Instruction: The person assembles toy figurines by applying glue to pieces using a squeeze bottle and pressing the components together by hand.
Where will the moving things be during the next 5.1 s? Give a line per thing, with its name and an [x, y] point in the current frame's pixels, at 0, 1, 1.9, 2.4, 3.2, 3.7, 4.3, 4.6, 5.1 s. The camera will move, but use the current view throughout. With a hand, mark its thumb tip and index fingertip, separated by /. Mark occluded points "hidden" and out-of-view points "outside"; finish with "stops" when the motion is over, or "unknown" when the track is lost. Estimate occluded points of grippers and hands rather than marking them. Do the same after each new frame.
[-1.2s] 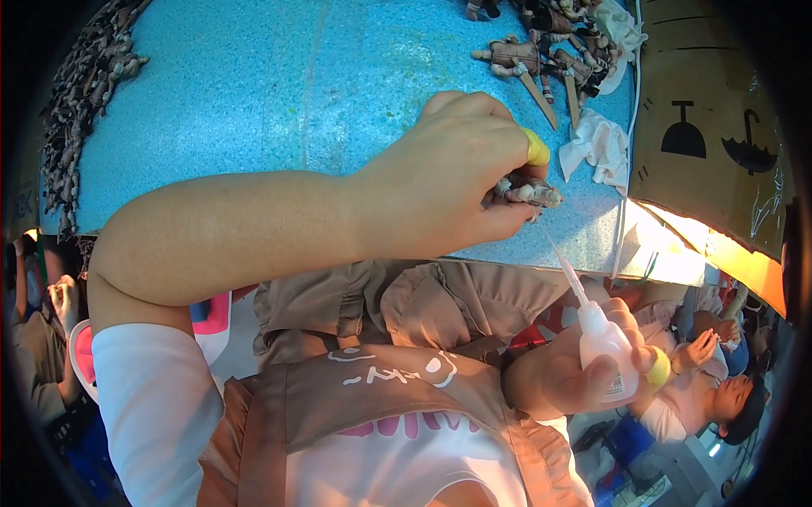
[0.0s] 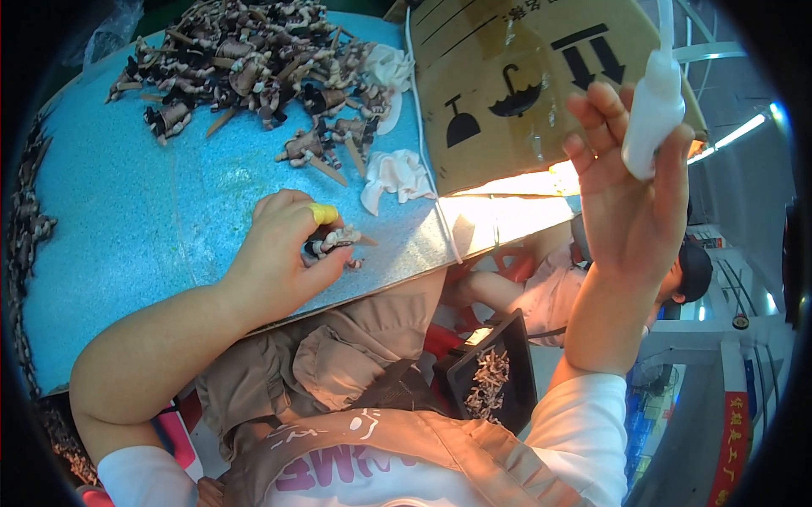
brown and gray toy figurine: [331, 240] [348, 241] stops
white glue squeeze bottle: [653, 112] [599, 212] [488, 314] [490, 317] [497, 319] [498, 323] [502, 320] [498, 320] [492, 317]
left hand: [340, 257]/[335, 226] [357, 259]/[352, 225] [343, 264]/[346, 230] [349, 267]/[349, 231] [350, 265]/[345, 235] [348, 265]/[345, 233] stops
right hand: [691, 137]/[624, 76] [634, 223]/[577, 164] [474, 328]/[486, 300] [474, 331]/[485, 306] [475, 334]/[504, 317] [478, 332]/[500, 316] [481, 328]/[504, 312] [481, 322]/[498, 307] [465, 326]/[490, 311]

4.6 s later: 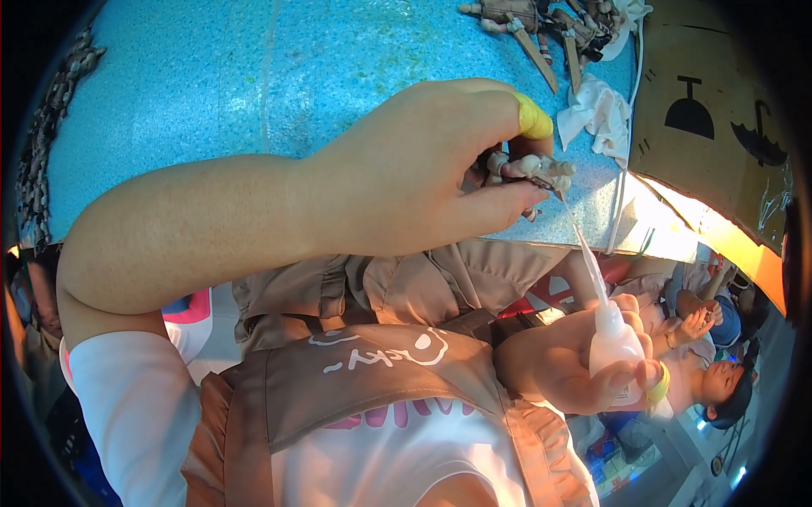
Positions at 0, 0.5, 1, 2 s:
brown and gray toy figurine: [527, 169] [525, 171] [489, 162] [471, 144]
white glue squeeze bottle: [617, 351] [610, 340] [582, 204] [600, 180]
left hand: [515, 195]/[539, 150] [518, 198]/[538, 150] [493, 191]/[509, 150] [462, 161]/[474, 128]
right hand: [628, 369]/[650, 363] [605, 356]/[638, 357] [594, 218]/[610, 196] [636, 85]/[635, 76]

